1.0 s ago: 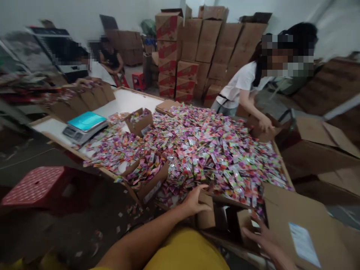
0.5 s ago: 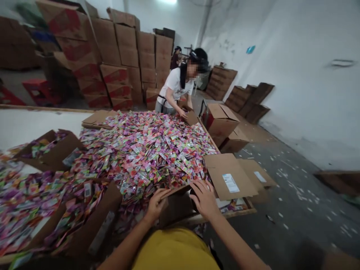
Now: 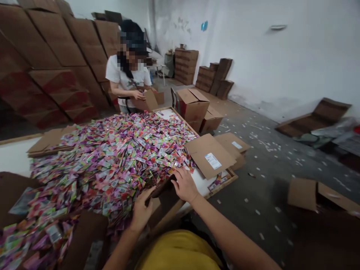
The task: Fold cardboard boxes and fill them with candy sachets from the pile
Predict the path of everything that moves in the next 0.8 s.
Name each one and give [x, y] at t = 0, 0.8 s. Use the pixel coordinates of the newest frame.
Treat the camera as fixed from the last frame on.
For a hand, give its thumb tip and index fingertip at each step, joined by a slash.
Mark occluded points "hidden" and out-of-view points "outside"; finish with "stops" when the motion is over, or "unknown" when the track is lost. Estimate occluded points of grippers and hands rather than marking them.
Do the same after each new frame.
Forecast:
left hand: [150, 198]/[154, 187] [160, 209]/[160, 190]
right hand: [173, 181]/[173, 176] [174, 204]/[179, 190]

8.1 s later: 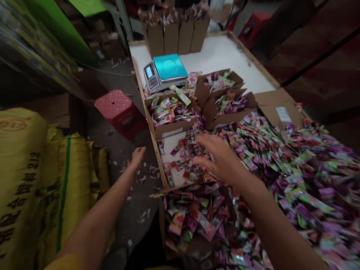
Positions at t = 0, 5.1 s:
left hand: [146, 155]/[146, 162] outside
right hand: [194, 168]/[190, 148] outside

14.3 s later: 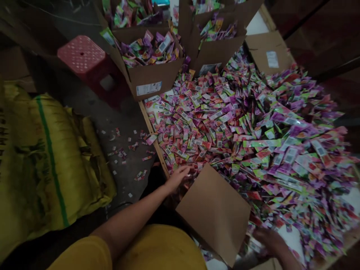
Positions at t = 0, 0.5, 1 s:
brown cardboard box: [214, 212] [211, 224] [218, 227]
left hand: [191, 169]/[195, 169] [178, 200]/[177, 199] [193, 199]/[194, 187]
right hand: [256, 225]/[259, 233] [203, 173]/[209, 180] [231, 197]/[230, 201]

